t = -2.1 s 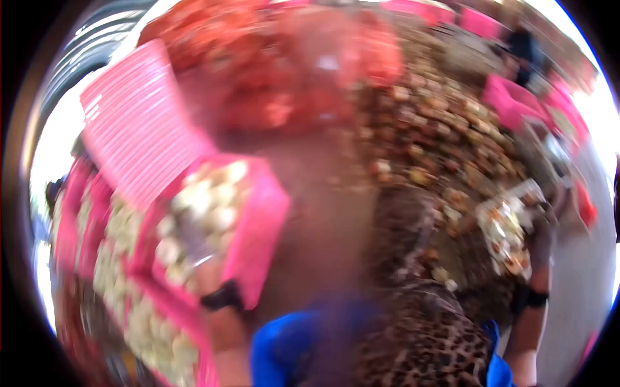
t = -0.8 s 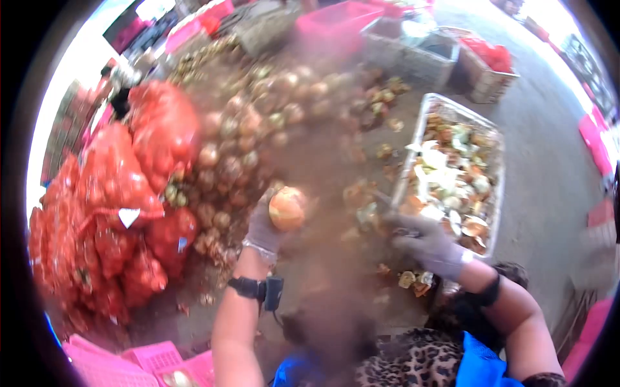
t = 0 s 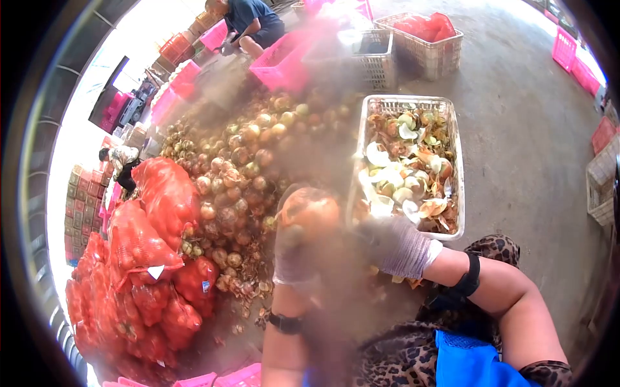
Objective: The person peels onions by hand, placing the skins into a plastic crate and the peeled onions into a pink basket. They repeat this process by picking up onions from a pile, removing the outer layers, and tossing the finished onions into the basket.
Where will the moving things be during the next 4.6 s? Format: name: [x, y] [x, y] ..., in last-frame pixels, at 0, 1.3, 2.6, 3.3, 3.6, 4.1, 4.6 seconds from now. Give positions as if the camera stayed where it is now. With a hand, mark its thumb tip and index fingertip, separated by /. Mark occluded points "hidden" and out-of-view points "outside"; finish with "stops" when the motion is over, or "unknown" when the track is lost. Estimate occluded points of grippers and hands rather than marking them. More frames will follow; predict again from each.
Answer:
small peeling knife: hidden [349, 238] hidden [338, 233] [343, 239] [356, 201] [338, 234]
large round onion: [310, 213] [309, 244] [330, 238] [338, 221] [338, 227] [341, 231] [306, 211]
left hand: [298, 231]/[303, 189] [270, 232]/[315, 220] [318, 244]/[337, 218] [337, 237]/[347, 211] [347, 239]/[340, 211] [352, 241]/[337, 211] [329, 226]/[321, 199]
right hand: [360, 251]/[363, 240] [379, 244]/[382, 235] [391, 185]/[400, 178] [367, 242]/[356, 207] [369, 245]/[361, 209] [378, 237]/[376, 206] [358, 243]/[353, 210]

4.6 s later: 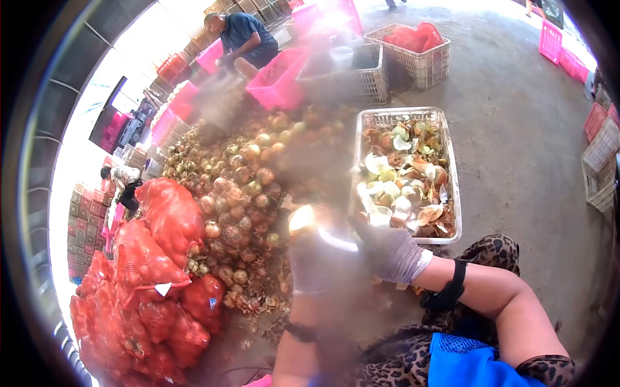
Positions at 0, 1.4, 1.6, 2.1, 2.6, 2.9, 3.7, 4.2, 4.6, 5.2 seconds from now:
small peeling knife: [339, 242] [385, 177] [358, 187] [352, 215] [393, 188] [409, 177] [416, 159] [367, 211] [360, 212] [354, 214]
large round onion: [308, 223] [320, 237] [332, 235] [345, 231] [362, 239] [352, 231] [369, 221] [350, 234] [334, 237] [319, 230]
left hand: [330, 235]/[321, 211] [282, 246]/[332, 213] [292, 244]/[340, 209] [322, 237]/[349, 215] [352, 245]/[359, 217] [344, 246]/[349, 207] [376, 233]/[365, 197] [358, 261]/[341, 208] [358, 263]/[306, 208] [314, 243]/[322, 215]
right hand: [357, 249]/[351, 219] [383, 195]/[388, 178] [366, 219]/[361, 208] [374, 238]/[370, 227] [385, 218]/[386, 207] [398, 203]/[394, 185] [405, 197]/[401, 193] [385, 228]/[379, 195] [359, 246]/[348, 215] [351, 243]/[336, 208]

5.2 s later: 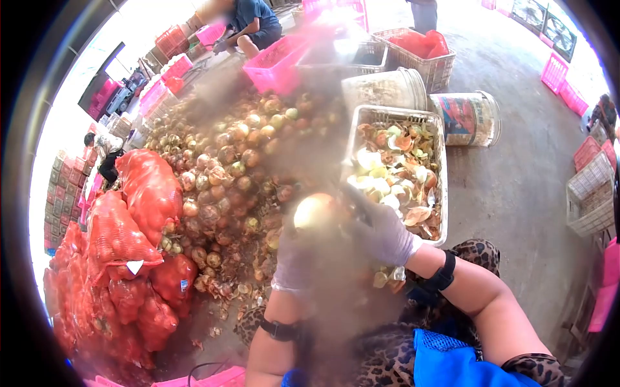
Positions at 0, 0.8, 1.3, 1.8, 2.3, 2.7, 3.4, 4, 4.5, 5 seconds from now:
small peeling knife: [355, 203] [388, 167] [363, 198] [334, 232] [353, 209] [352, 209] [362, 192] hidden hidden hidden
large round onion: [318, 215] [303, 228] outside hidden hidden hidden hidden hidden hidden hidden
yellow-green onion: hidden hidden hidden hidden [268, 234] [276, 232] [311, 203] [302, 205] [298, 217] [306, 216]
left hand: [314, 228]/[320, 201] [300, 260]/[289, 220] outside outside [272, 244]/[259, 234] [268, 225]/[277, 227] [317, 213]/[306, 188] [292, 208]/[286, 183] [283, 215]/[289, 196] [303, 219]/[291, 196]
right hand: [347, 233]/[337, 195] [387, 195]/[386, 173] [360, 236]/[344, 219] [349, 246]/[337, 227] [361, 222]/[356, 205] [358, 227]/[356, 213] [344, 212]/[338, 203] [336, 247]/[327, 238] [346, 238]/[348, 231] [339, 245]/[339, 239]

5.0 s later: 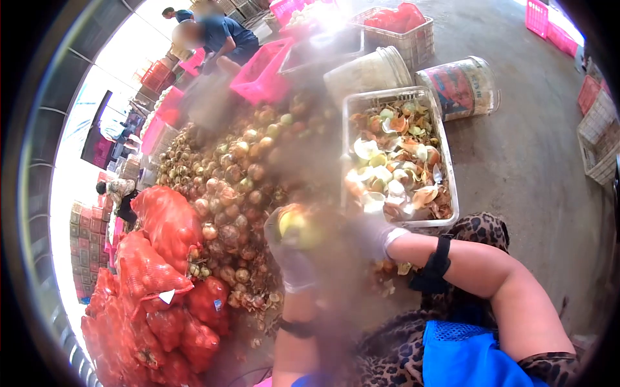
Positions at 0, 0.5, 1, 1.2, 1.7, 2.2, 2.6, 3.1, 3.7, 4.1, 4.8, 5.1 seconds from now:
small peeling knife: hidden hidden hidden hidden [386, 132] [352, 170] [319, 207] [358, 188] hidden hidden hidden [356, 189]
yellow-green onion: [298, 224] [307, 228] [326, 241] [316, 251] [306, 232] [316, 203] [323, 211] [296, 220] [314, 210] [324, 209] [320, 219] [325, 218]
left hand: [294, 229]/[282, 208] [290, 226]/[302, 208] [313, 240]/[317, 222] [295, 242]/[321, 220] [301, 246]/[301, 214] [315, 225]/[316, 187] [339, 220]/[322, 193] [307, 238]/[288, 197] [307, 217]/[299, 203] [327, 219]/[310, 206] [306, 228]/[307, 209] [321, 239]/[304, 205]
right hand: [345, 243]/[345, 237] [345, 240]/[339, 218] [335, 232]/[335, 223] [339, 223]/[341, 221] [374, 174]/[367, 155] [343, 219]/[335, 183] [352, 216]/[340, 184] [371, 221]/[363, 208] [332, 224]/[337, 192] [326, 224]/[333, 181] [354, 200]/[341, 170] [354, 219]/[344, 197]

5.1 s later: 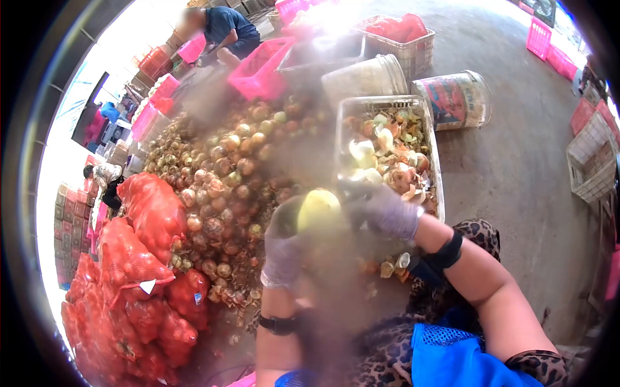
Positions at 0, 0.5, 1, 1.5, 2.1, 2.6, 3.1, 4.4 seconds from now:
small peeling knife: [351, 186] [337, 204] [317, 221] [326, 204] [331, 196] [353, 164] [341, 203] hidden
yellow-green onion: [320, 211] [299, 204] [279, 205] [292, 203] [310, 210] [318, 217] [314, 209] [340, 198]
left hand: [315, 230]/[299, 197] [277, 209]/[291, 196] [272, 212]/[277, 201] [286, 207]/[295, 196] [282, 210]/[303, 200] [299, 213]/[321, 203] [290, 208]/[317, 195] [352, 202]/[334, 185]
right hand: [346, 214]/[338, 192] [337, 232]/[333, 205] [339, 232]/[324, 188] [331, 234]/[330, 211] [342, 225]/[321, 203] [352, 184]/[348, 170] [342, 215]/[329, 178] [357, 198]/[354, 179]

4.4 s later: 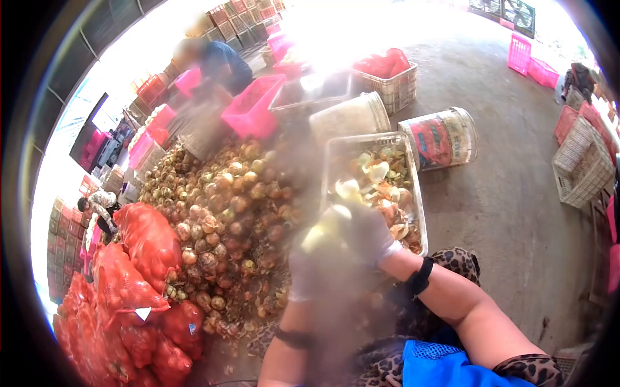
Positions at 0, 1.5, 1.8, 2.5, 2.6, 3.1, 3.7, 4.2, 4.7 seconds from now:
small peeling knife: hidden [330, 211] [343, 215] outside outside [261, 342] [293, 259] [329, 225] [325, 226]
yellow-green onion: [323, 237] [301, 237] [265, 261] outside outside hidden hidden hidden hidden
left hand: [332, 240]/[318, 225] [294, 243]/[308, 228] [282, 272]/[255, 253] outside outside unknown
right hand: [338, 237]/[334, 219] [337, 237]/[331, 216] [344, 232]/[332, 211] outside outside/[236, 377] [321, 242]/[306, 230] [307, 274]/[294, 259] [331, 234]/[325, 222] [325, 230]/[322, 220]

